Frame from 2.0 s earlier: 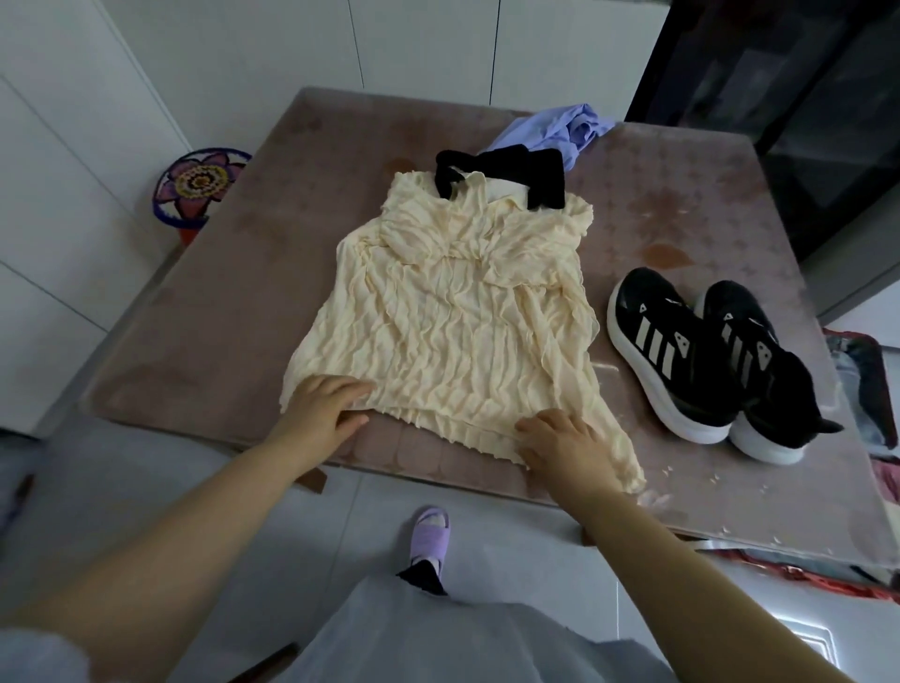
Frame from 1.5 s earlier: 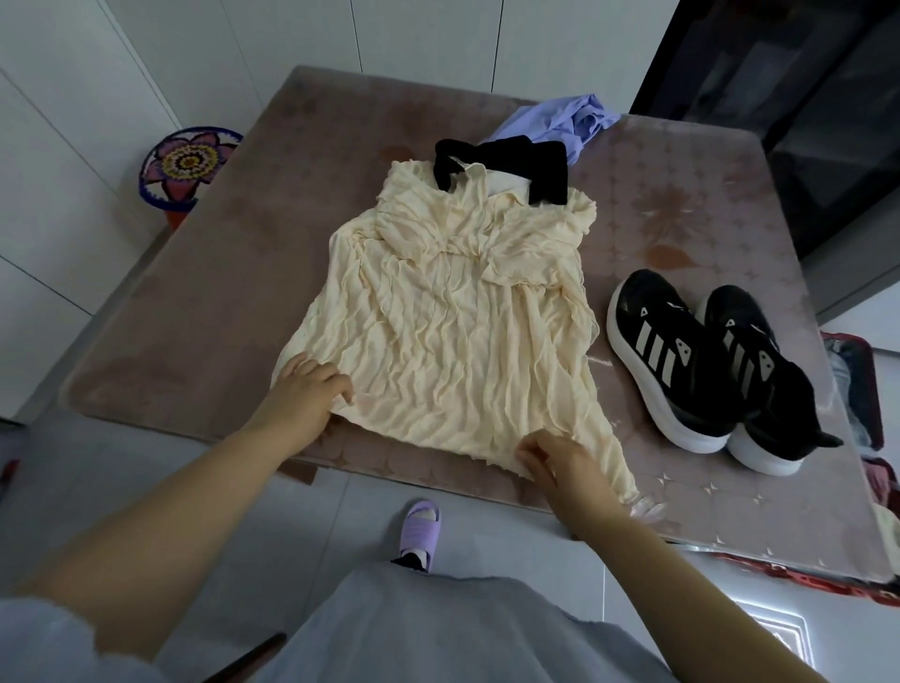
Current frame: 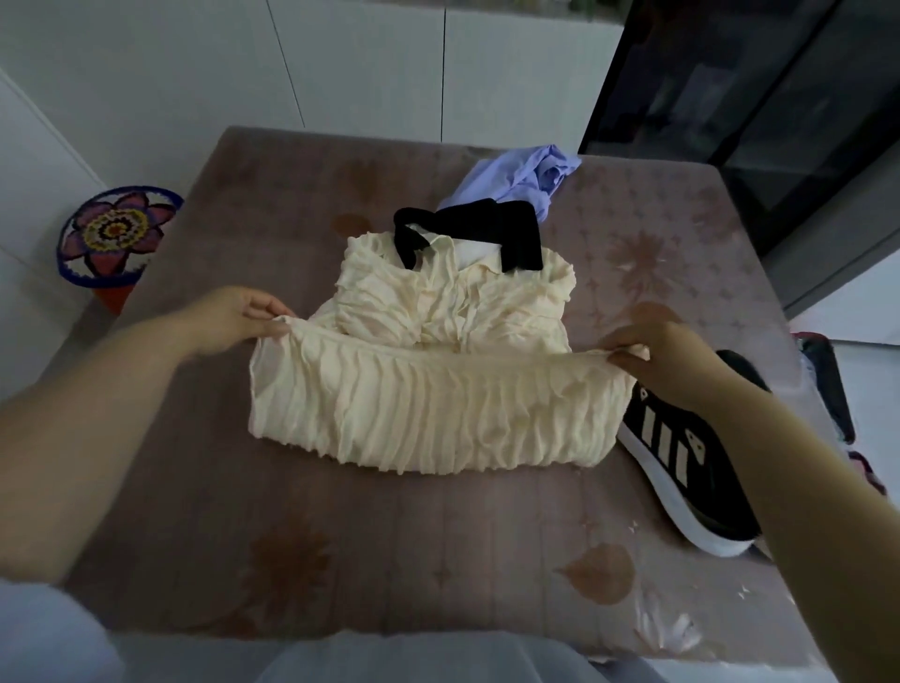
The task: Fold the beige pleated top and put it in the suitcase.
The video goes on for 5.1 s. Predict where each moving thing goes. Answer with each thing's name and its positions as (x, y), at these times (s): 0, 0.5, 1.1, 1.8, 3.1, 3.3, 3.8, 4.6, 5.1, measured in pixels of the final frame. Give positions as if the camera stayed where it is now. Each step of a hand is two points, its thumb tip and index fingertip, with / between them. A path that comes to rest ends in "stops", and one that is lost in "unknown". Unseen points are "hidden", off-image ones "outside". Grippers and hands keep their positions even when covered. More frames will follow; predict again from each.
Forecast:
beige pleated top with black collar: (443, 369) (443, 313) (445, 310) (460, 318) (391, 389) (367, 371) (376, 380) (399, 408) (396, 412)
left hand: (290, 330)/(297, 325) (326, 217)/(335, 213) (398, 376)/(397, 316) (355, 363)/(374, 340) (314, 339)/(341, 336) (256, 364)/(285, 387) (332, 412)/(319, 400) (371, 570)/(386, 460) (357, 390)/(351, 365)
right hand: (615, 353)/(597, 346) (586, 237)/(571, 235) (489, 385)/(499, 346) (561, 388)/(542, 377) (415, 368)/(394, 357) (270, 419)/(252, 411) (374, 495)/(370, 417) (469, 510)/(424, 472) (474, 375)/(465, 368)

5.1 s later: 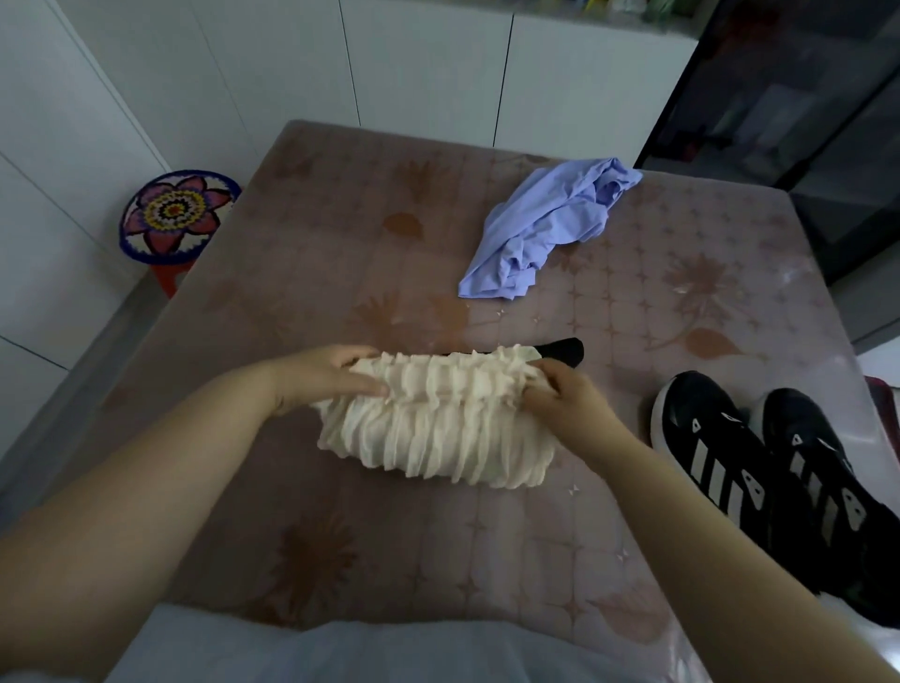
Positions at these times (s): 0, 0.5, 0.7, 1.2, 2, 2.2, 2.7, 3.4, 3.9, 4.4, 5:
beige pleated top with black collar: (439, 418) (451, 401) (452, 399) (459, 426) (535, 511) (714, 557) outside outside outside (832, 580) (817, 584)
left hand: (403, 391)/(397, 366) (438, 361)/(426, 337) (432, 359)/(408, 330) (419, 369)/(397, 340) (533, 428)/(503, 430) (731, 474)/(646, 448) outside outside outside (794, 543)/(777, 545) (806, 602)/(787, 560)
right hand: (522, 389)/(513, 381) (526, 363)/(541, 359) (501, 364)/(556, 352) (497, 381)/(497, 393) (587, 478)/(563, 480) (813, 541)/(742, 516) outside outside outside (866, 580)/(849, 579) (824, 584)/(815, 562)

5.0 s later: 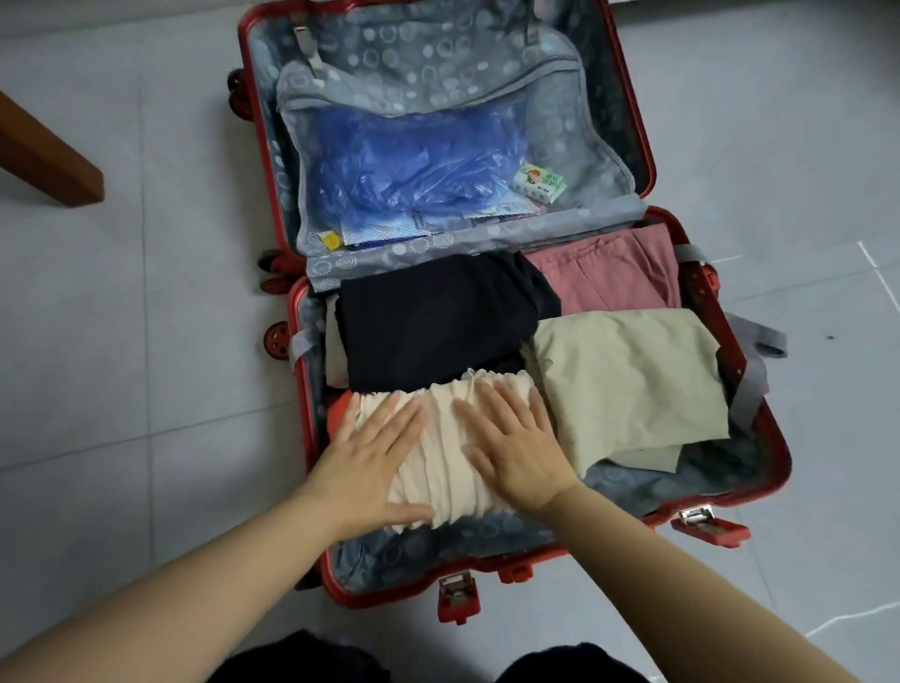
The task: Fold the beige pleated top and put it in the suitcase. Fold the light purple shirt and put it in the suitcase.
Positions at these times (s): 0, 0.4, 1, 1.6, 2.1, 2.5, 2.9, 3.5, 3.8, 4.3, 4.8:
beige pleated top with black collar: (443, 451) (437, 448) (395, 474) (395, 474) (395, 474) (395, 474) (395, 474) hidden hidden hidden hidden
left hand: (434, 498)/(415, 413) (416, 492)/(411, 406) (366, 597)/(366, 428) unknown
right hand: (459, 442)/(459, 395) (446, 467)/(451, 391) (505, 569)/(492, 455) unknown

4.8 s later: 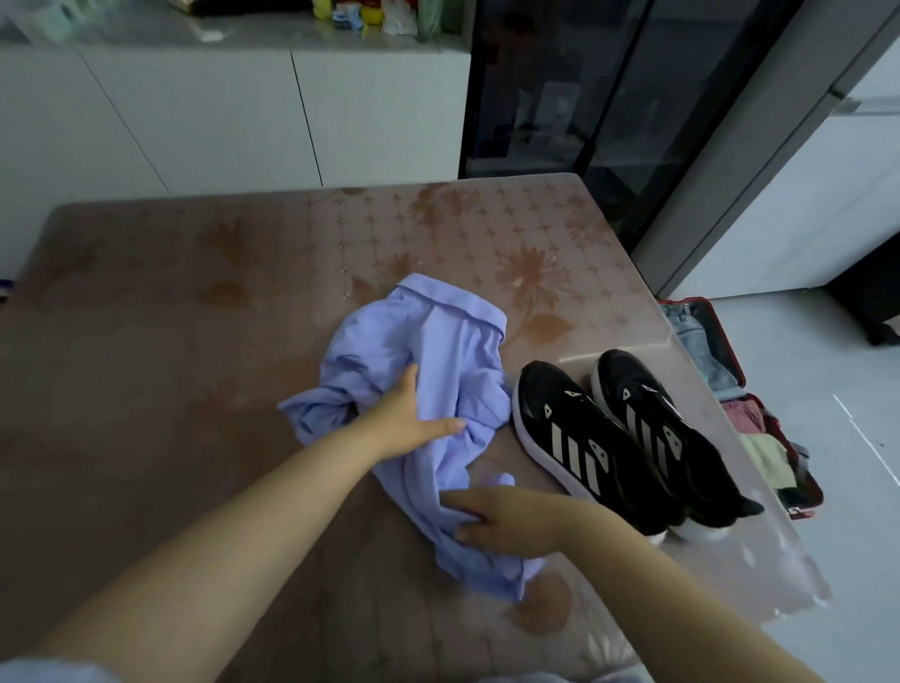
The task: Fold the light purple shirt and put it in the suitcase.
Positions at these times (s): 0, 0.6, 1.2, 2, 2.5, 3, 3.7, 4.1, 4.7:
light purple polo shirt: (422, 408) (417, 458) (403, 516) (355, 552) (419, 498) (387, 462) (358, 443) (361, 446) (363, 466)
left hand: (455, 424)/(420, 365) (393, 468)/(378, 424) (342, 502)/(365, 418) (173, 504)/(254, 487) (269, 514)/(259, 490) (239, 416)/(220, 403) (128, 423)/(83, 377) (398, 615)/(389, 513) (233, 528)/(233, 549)
right hand: (452, 530)/(433, 527) (459, 448)/(451, 453) (458, 464)/(446, 419) (334, 490)/(341, 482) (565, 391)/(500, 376) (449, 400)/(446, 370) (461, 343)/(460, 326) (489, 512)/(470, 450) (504, 407)/(495, 401)

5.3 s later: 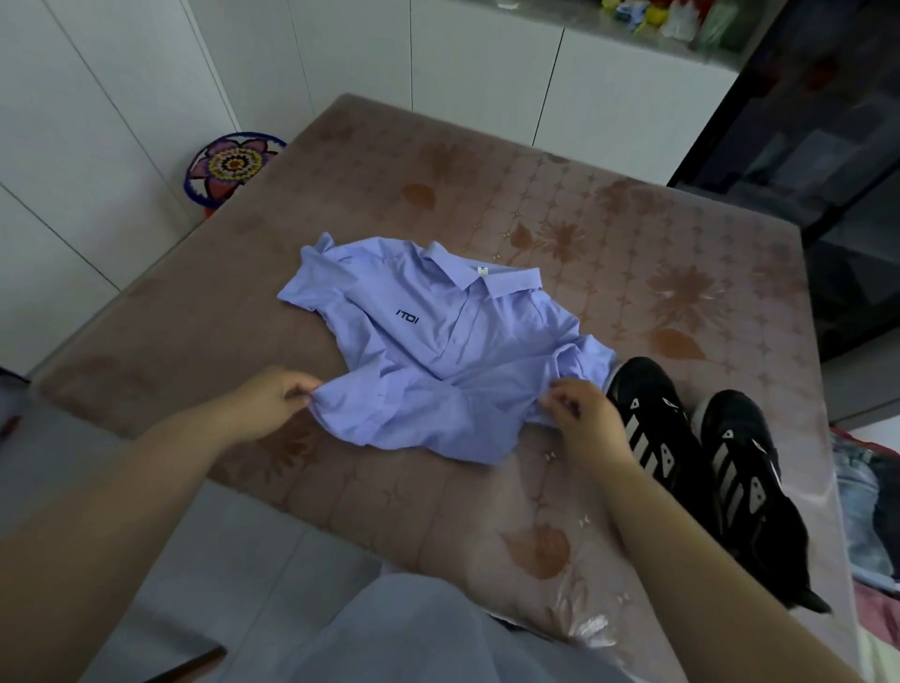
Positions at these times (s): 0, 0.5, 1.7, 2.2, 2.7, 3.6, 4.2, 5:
light purple polo shirt: (447, 355) (450, 397) (421, 372) (438, 395) (447, 361) (448, 339) (456, 338) (447, 328)
left hand: (303, 396)/(325, 406) (243, 457)/(249, 454) (320, 358)/(340, 352) (404, 250)/(403, 238) (414, 198)/(416, 198) (356, 235)/(341, 240) (444, 242)/(443, 236) (373, 277)/(385, 272)
right hand: (545, 398)/(545, 401) (591, 498)/(587, 485) (504, 465)/(476, 448) (543, 283)/(552, 277) (534, 257)/(544, 257) (594, 333)/(624, 330) (637, 306)/(637, 318) (562, 253)/(565, 252)

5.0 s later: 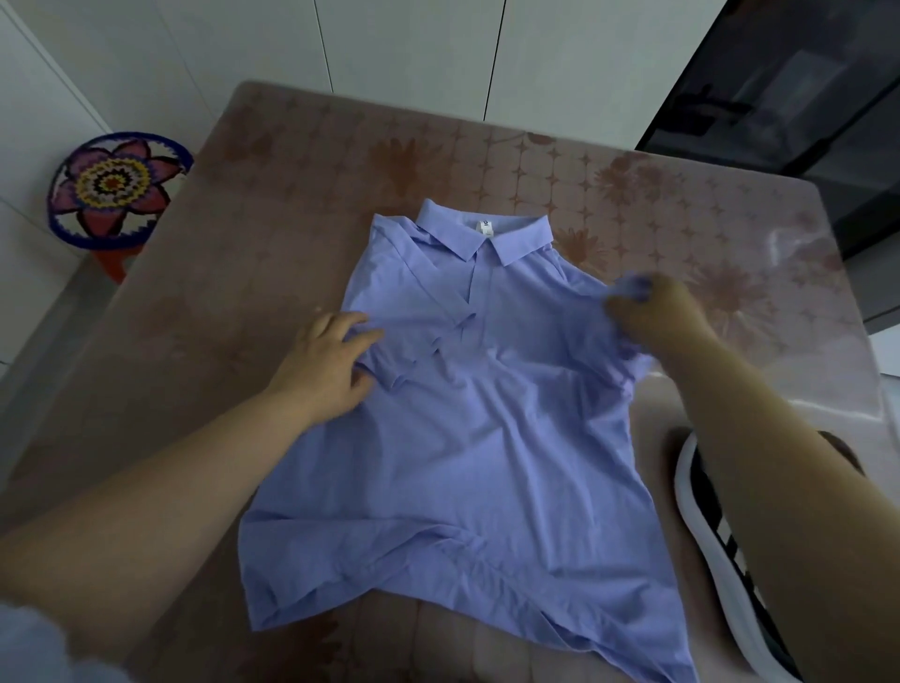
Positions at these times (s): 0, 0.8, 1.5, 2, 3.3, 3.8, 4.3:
light purple polo shirt: (478, 423) (485, 433) (464, 451) (471, 535) (478, 387) stops
left hand: (367, 376)/(374, 350) (505, 391)/(511, 341) (309, 593)/(339, 539) (233, 630)/(286, 634) (311, 243)/(313, 219) (403, 435)/(408, 382) (327, 451)/(326, 430)
right hand: (607, 302)/(610, 300) (558, 478)/(556, 434) outside/(593, 658) outside (703, 320)/(697, 308) (534, 474)/(548, 427) (623, 511)/(597, 470)

